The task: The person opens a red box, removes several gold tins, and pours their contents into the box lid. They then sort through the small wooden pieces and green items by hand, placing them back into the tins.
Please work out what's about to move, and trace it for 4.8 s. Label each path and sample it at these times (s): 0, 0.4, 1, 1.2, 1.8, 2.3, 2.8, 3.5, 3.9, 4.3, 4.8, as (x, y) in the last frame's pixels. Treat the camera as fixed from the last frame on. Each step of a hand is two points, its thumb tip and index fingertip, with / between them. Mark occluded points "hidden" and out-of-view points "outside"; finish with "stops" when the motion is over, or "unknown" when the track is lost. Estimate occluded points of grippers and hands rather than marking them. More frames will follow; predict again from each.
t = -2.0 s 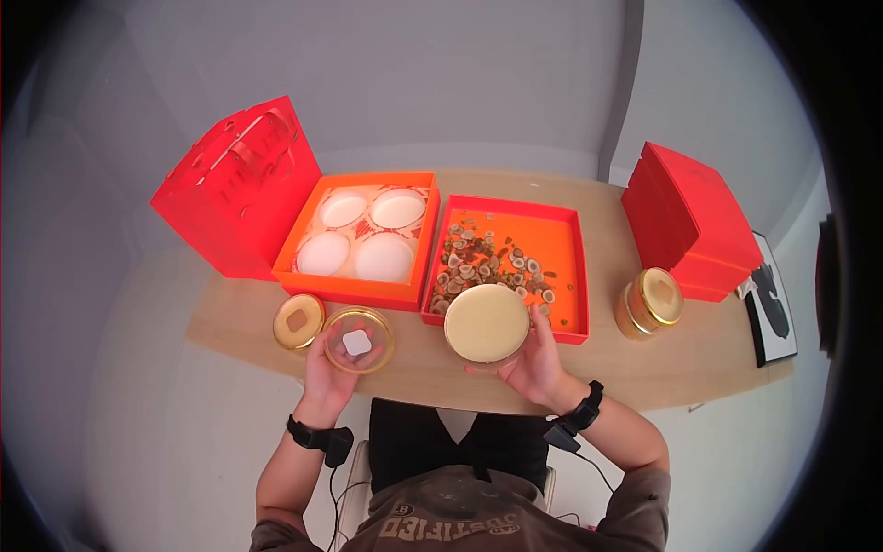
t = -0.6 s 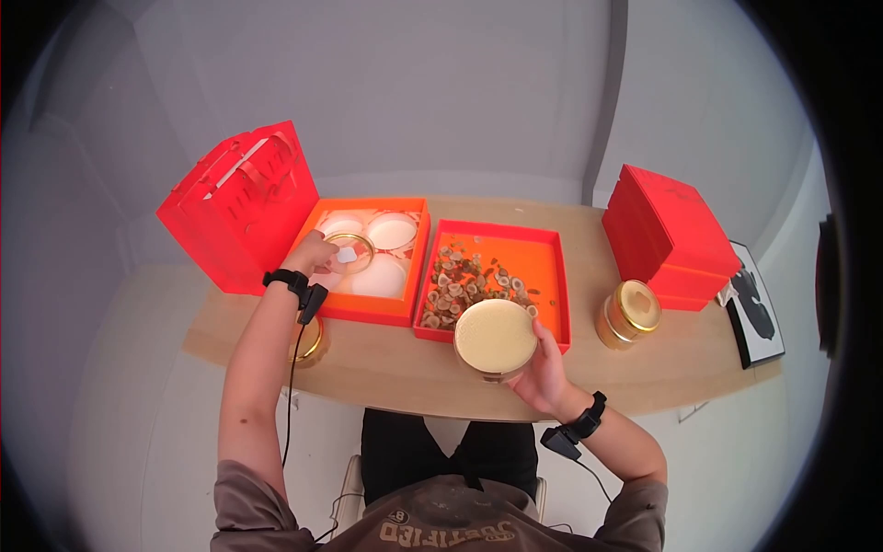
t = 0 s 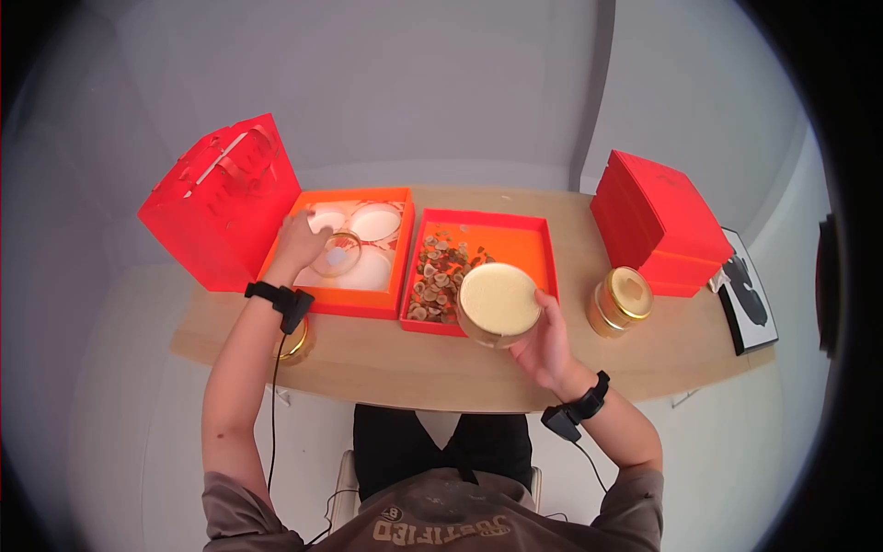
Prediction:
open round gold tin: (498, 304) (473, 256) (424, 241) (423, 237) (435, 216) (444, 222) (443, 235) (446, 242) stops
red box lid with orange lining: (480, 270) (480, 270) (480, 270) (488, 274) (489, 296) stops
left hand: (329, 229)/(312, 217) (425, 230)/(466, 239) (380, 233)/(421, 224) (379, 231)/(421, 221) (393, 213)/(431, 204) (405, 215)/(438, 207) (401, 228)/(438, 218) (406, 233)/(441, 226) stops
right hand: (537, 289)/(500, 283) (518, 239)/(479, 235) (478, 299)/(472, 295) (477, 339)/(470, 323) (488, 366)/(478, 358) (484, 269)/(481, 259) (473, 313)/(472, 300) (496, 263)/(492, 265) (495, 271)/(492, 279) (492, 280)/(488, 287) (488, 281)/(486, 286)

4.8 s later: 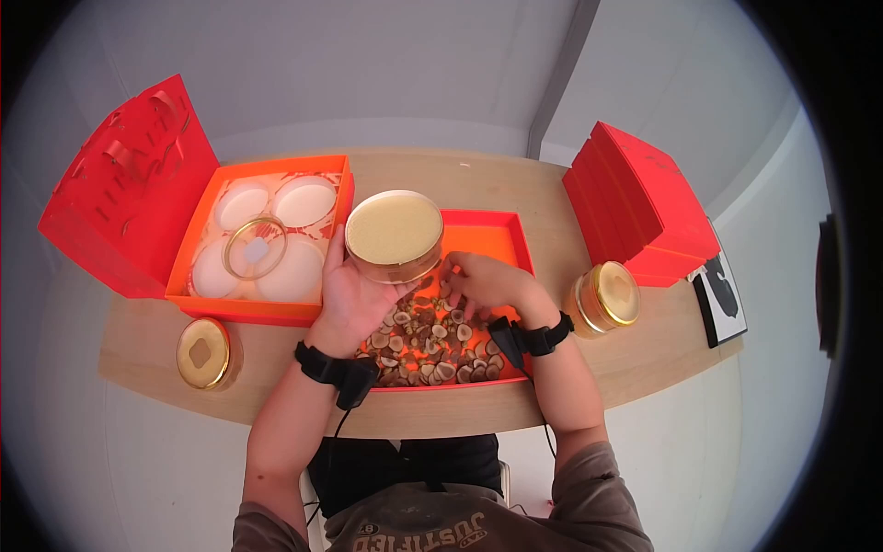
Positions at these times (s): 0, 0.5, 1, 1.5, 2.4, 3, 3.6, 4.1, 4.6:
right hand: (451, 281)/(447, 285) (445, 301)/(441, 293) (449, 316)/(438, 303) (448, 310)/(442, 297) (444, 304)/(441, 299) (444, 324)/(435, 311) (440, 296)/(433, 291) (442, 308)/(433, 299) (449, 287)/(442, 285)

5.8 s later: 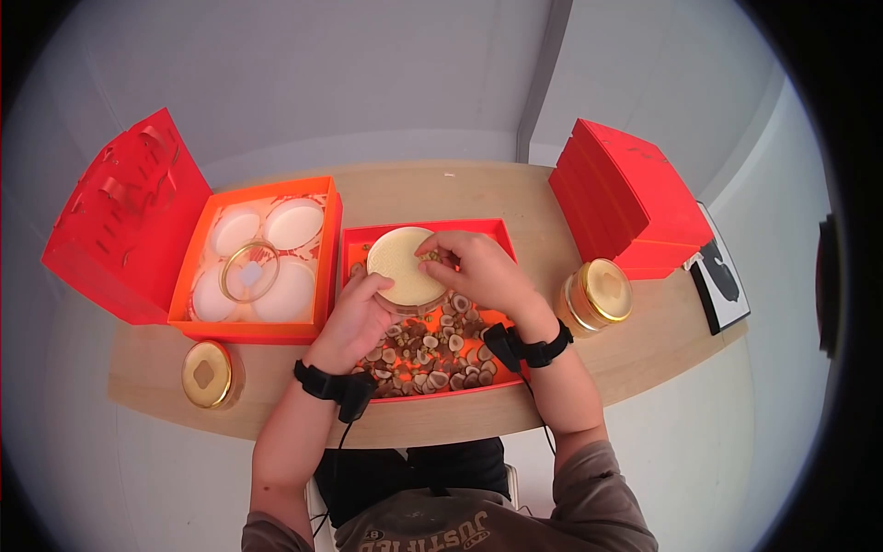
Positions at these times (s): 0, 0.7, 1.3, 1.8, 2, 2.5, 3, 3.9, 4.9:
open round gold tin: (410, 269) (411, 269) (408, 267) (391, 259) stops
small round green piece: hidden (417, 262) (412, 260) (394, 248) stops
oval green piece: (433, 255) (436, 252) (424, 250) (381, 233) (369, 229) stops
left hand: (387, 276)/(406, 259) (389, 273)/(410, 259) (381, 267)/(405, 254) (366, 257)/(389, 245) stops
right hand: (426, 267)/(425, 255) (429, 263)/(429, 249) (449, 251)/(443, 232) (433, 301)/(431, 294) (434, 319)/(425, 308) (439, 328)/(427, 322) (432, 311)/(428, 308) (432, 323)/(414, 316) (437, 280)/(434, 275)

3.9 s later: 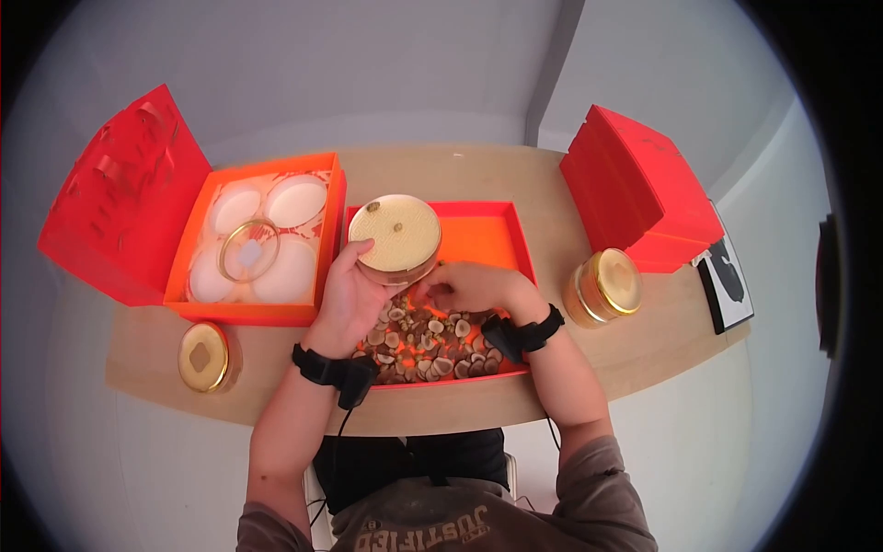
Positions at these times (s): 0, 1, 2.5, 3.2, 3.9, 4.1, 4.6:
right hand: (438, 308)/(419, 299) (444, 263)/(441, 258) (463, 254)/(467, 249) (477, 323)/(471, 307) (474, 322)/(460, 309) stops

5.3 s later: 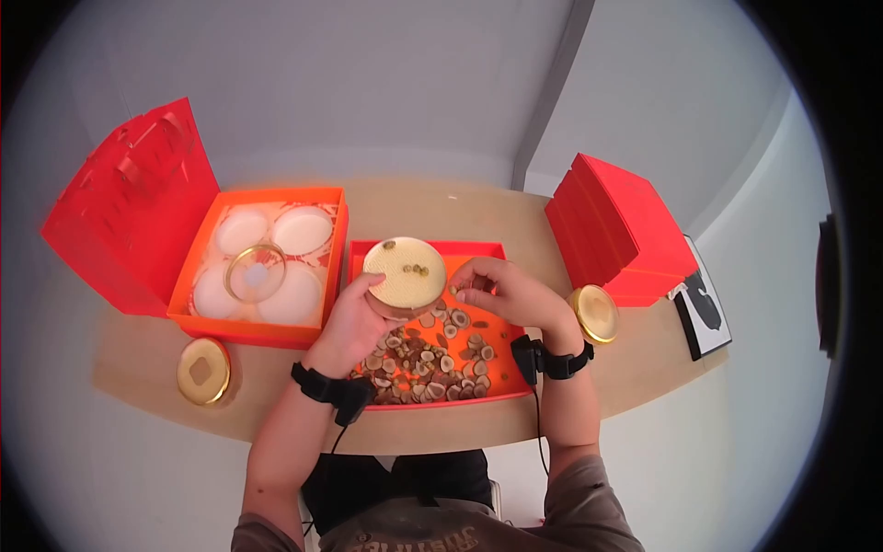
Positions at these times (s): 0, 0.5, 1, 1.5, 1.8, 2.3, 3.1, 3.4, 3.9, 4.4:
open round gold tin: (404, 276) (416, 285) (418, 285) (431, 290) (461, 293) (487, 285) stops
oval green piece: (389, 246) (406, 252) (408, 252) (422, 255) (446, 259) (480, 253) stops
left hand: (381, 271)/(404, 264) (393, 281)/(413, 274) (393, 281)/(413, 274) (406, 284)/(428, 278) (419, 290)/(437, 289) (412, 400)/(412, 370) (415, 398)/(405, 369) (428, 367)/(426, 344) (431, 345)/(436, 336) (430, 344)/(436, 335)
right hand: (460, 296)/(455, 288) (448, 287)/(441, 271) (452, 281)/(446, 258) (470, 277)/(456, 264) (498, 274)/(475, 266) (524, 276)/(503, 265) stops

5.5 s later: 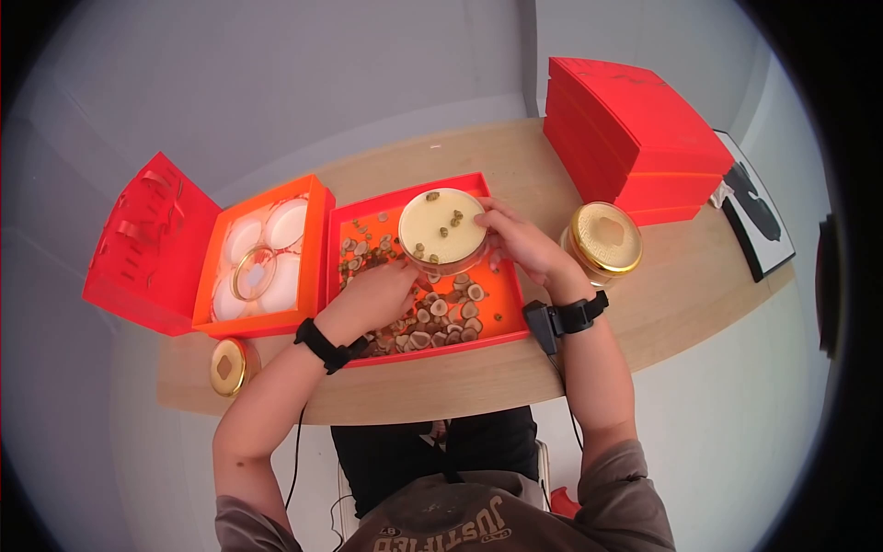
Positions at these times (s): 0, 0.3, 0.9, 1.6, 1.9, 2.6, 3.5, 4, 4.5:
left hand: (409, 297)/(414, 291) (410, 295)/(414, 287) (417, 303)/(421, 295) (384, 271)/(382, 261) (420, 237)/(421, 228) (406, 212)/(390, 187) (406, 248)/(409, 228) (399, 245)/(407, 228) (400, 242)/(409, 228)

